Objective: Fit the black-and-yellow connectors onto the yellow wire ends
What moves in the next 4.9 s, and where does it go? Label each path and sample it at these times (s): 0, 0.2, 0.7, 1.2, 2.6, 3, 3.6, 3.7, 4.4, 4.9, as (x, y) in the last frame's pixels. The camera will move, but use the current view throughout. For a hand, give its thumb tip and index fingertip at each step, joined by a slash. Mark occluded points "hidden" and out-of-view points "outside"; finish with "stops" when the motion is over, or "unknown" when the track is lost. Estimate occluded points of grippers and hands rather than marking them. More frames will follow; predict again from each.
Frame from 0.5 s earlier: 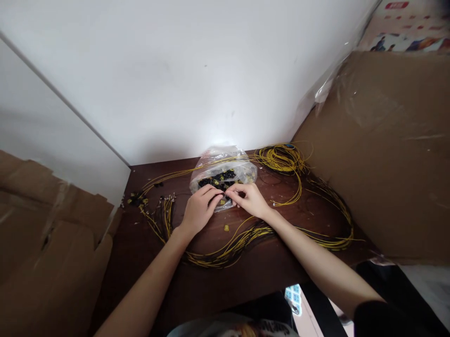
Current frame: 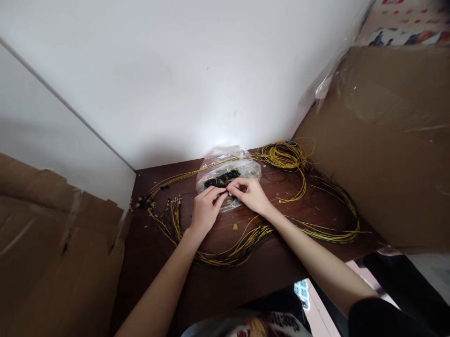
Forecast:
thin black wire: (229, 189) (229, 191) (233, 191) (233, 192) (233, 190) (234, 190) (235, 188) (234, 189) (239, 184) (236, 187)
right hand: (228, 188)/(229, 194) (228, 192)/(228, 196) (230, 190)/(235, 195) (233, 193)/(233, 195) (231, 192)/(233, 196) (232, 191)/(233, 194) (234, 189)/(235, 193) (233, 191)/(232, 194) (236, 186)/(237, 190) (233, 192)/(232, 194)

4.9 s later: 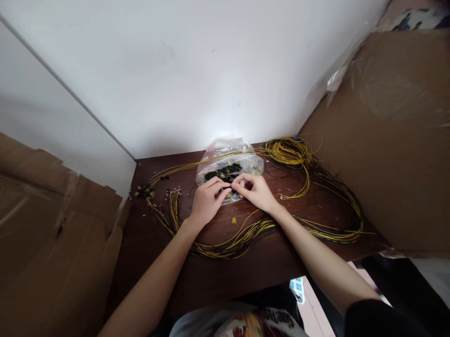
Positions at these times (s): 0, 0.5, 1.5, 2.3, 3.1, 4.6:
thin black wire: (237, 181) (238, 180) (240, 178) (242, 175) (242, 178) (245, 174)
right hand: (233, 185)/(232, 187) (233, 185)/(232, 187) (232, 184)/(237, 190) (235, 181)/(239, 189) (231, 187)/(239, 195) (235, 182)/(239, 191)

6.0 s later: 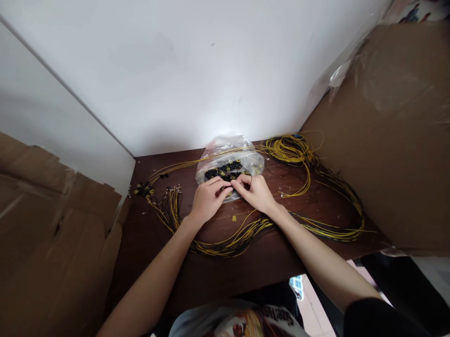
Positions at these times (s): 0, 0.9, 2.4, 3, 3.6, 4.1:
thin black wire: (246, 171) (250, 167) (248, 167) (247, 168) (251, 163) (252, 162)
small black connector housing: (229, 185) (211, 185) (216, 189) stops
left hand: (232, 188)/(233, 187) (213, 181)/(221, 167) (227, 185)/(226, 169) (231, 188)/(231, 186) stops
right hand: (232, 182)/(239, 191) (239, 175)/(244, 186) (237, 177)/(241, 187) (234, 181)/(238, 191) (241, 173)/(244, 185) (244, 170)/(246, 182)

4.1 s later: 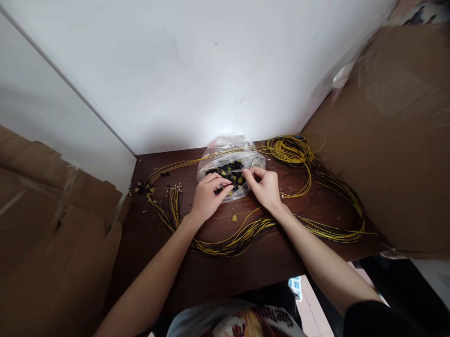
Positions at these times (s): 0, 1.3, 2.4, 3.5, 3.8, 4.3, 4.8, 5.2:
thin black wire: (253, 162) (250, 167) (248, 170) (249, 163) stops
small black connector housing: (219, 190) (219, 190) (223, 180) (221, 178) (222, 177) (224, 179) (226, 179) (228, 181)
small yellow connector cap: hidden hidden hidden hidden hidden (231, 186) (238, 178) (233, 179)
left hand: (232, 187)/(233, 184) (231, 186)/(232, 184) (226, 183)/(228, 176) (223, 181)/(225, 178) (224, 180)/(224, 175) (226, 182)/(225, 176) (227, 183)/(228, 179) (229, 184)/(231, 181)
right hand: (245, 170)/(246, 182) (239, 176)/(238, 180) (234, 184)/(236, 189) (239, 185)/(234, 186) (232, 194)/(228, 192) (234, 188)/(231, 189) (238, 177)/(237, 177) (234, 182)/(232, 182)

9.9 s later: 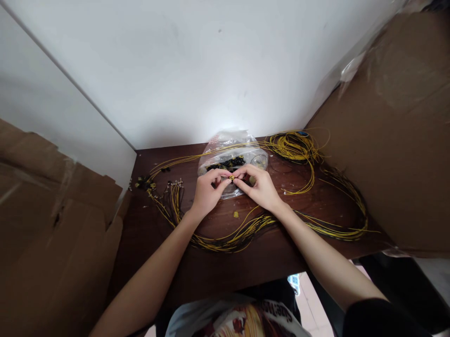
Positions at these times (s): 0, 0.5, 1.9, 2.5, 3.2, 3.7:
small yellow connector cap: (232, 177) (231, 177) (232, 177) (227, 175) (224, 176) (224, 173)

